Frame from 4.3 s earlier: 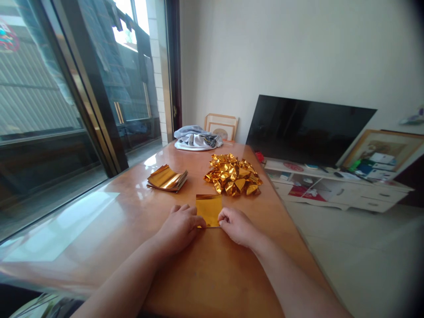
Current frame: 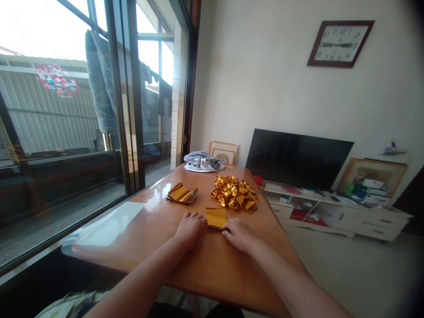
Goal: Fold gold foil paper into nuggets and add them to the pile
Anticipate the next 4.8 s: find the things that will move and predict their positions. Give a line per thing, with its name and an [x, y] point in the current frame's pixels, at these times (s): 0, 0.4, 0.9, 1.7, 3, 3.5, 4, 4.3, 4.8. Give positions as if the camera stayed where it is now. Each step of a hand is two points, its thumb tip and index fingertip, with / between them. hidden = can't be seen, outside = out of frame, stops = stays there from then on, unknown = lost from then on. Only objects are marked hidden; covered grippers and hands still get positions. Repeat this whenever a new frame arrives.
gold foil paper sheet: [215, 219] [209, 229] [211, 254] [202, 314] [203, 250] [222, 245] [225, 247] stops
left hand: [206, 226]/[205, 231] [201, 229]/[204, 228] [203, 257]/[203, 261] [188, 299]/[189, 303] [190, 258]/[186, 260] [213, 264]/[213, 264] [221, 265]/[222, 265] [226, 266]/[224, 268] [213, 258]/[209, 264]
right hand: [224, 232]/[225, 232] [219, 229]/[218, 233] [212, 254]/[214, 256] [211, 298]/[213, 297] [218, 267]/[214, 260] unknown

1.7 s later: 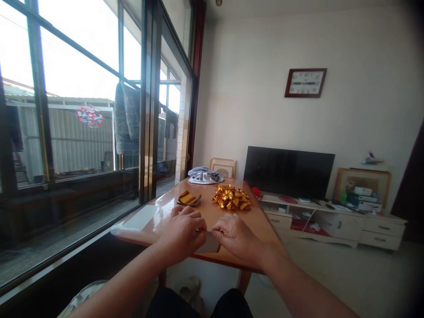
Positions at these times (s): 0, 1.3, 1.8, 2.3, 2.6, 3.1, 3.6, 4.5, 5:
gold foil paper sheet: [209, 241] [209, 226] [222, 228] [224, 229] [226, 231] stops
left hand: [202, 233]/[203, 236] [200, 230]/[198, 232] [215, 240]/[215, 241] [221, 242]/[222, 242] [225, 242]/[224, 245] [215, 237]/[213, 242] [217, 235]/[211, 240] stops

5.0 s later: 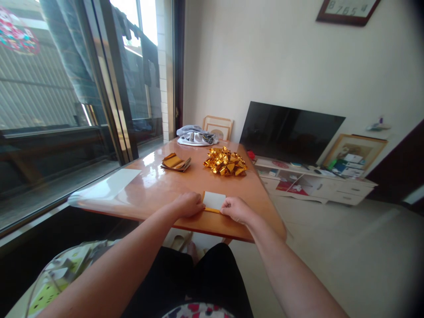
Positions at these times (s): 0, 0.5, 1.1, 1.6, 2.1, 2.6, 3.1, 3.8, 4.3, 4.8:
left hand: [203, 206]/[198, 208] [203, 206]/[198, 208] [209, 212]/[212, 215] [220, 221]/[217, 215] [221, 223]/[219, 217] [221, 225]/[222, 215] [211, 225]/[207, 210] [211, 222]/[207, 209] [217, 226]/[218, 215] [212, 212]/[214, 212]
right hand: [222, 213]/[223, 214] [223, 213]/[223, 213] [222, 213]/[223, 211] [225, 212]/[223, 212] [225, 215]/[220, 208] [224, 221]/[222, 210] [223, 221]/[222, 210] [223, 216]/[221, 216] [223, 217]/[220, 215] [225, 214]/[222, 204]

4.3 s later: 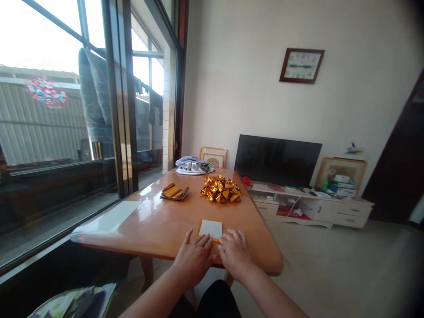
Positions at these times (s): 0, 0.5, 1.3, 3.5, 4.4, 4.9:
gold foil paper sheet: [211, 231] [211, 229] [214, 235] hidden [199, 265] [198, 239]
left hand: [215, 256]/[216, 244] [209, 241]/[212, 242] unknown
right hand: [220, 246]/[218, 244] [222, 243]/[219, 232] [225, 235]/[223, 236] [213, 275]/[214, 280] [214, 249]/[215, 257] [199, 252]/[202, 254]

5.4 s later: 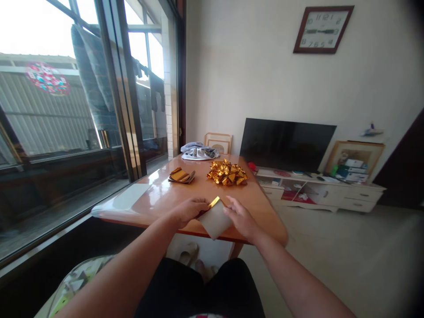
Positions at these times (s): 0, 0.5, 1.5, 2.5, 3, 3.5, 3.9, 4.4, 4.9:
gold foil paper sheet: [215, 218] [214, 219] [212, 212] [216, 210] [213, 211] stops
left hand: [212, 207]/[211, 211] [211, 209]/[213, 208] [206, 204]/[208, 207] [212, 207]/[208, 214] [210, 207]/[208, 213] [210, 209]/[209, 214] [210, 209]/[209, 213] [210, 219]/[214, 215] [207, 220]/[211, 212]
right hand: [226, 210]/[226, 197] [230, 225]/[218, 214] [226, 215]/[223, 219] [224, 205]/[224, 207] [218, 220]/[213, 215] [220, 219]/[215, 214] stops

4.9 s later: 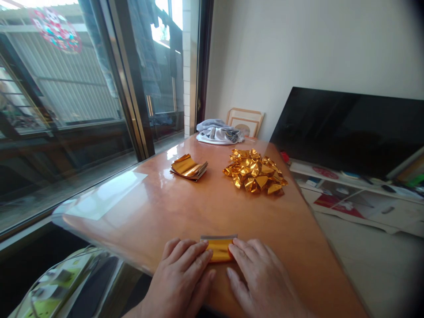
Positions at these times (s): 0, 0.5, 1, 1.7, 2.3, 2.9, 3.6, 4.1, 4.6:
left hand: [210, 274]/[219, 257] [213, 280]/[220, 261] [214, 281]/[218, 264] [220, 282]/[219, 257] [221, 268]/[222, 259] [217, 250]/[213, 260] [218, 256]/[216, 256] [219, 256]/[217, 255] [202, 254]/[215, 248]
right hand: [236, 268]/[229, 250] [237, 268]/[229, 249] [237, 267]/[229, 249] [237, 268]/[229, 247] [234, 273]/[229, 250] [230, 293]/[231, 249] outside/[235, 250] [231, 288]/[227, 255] [210, 316]/[221, 261]

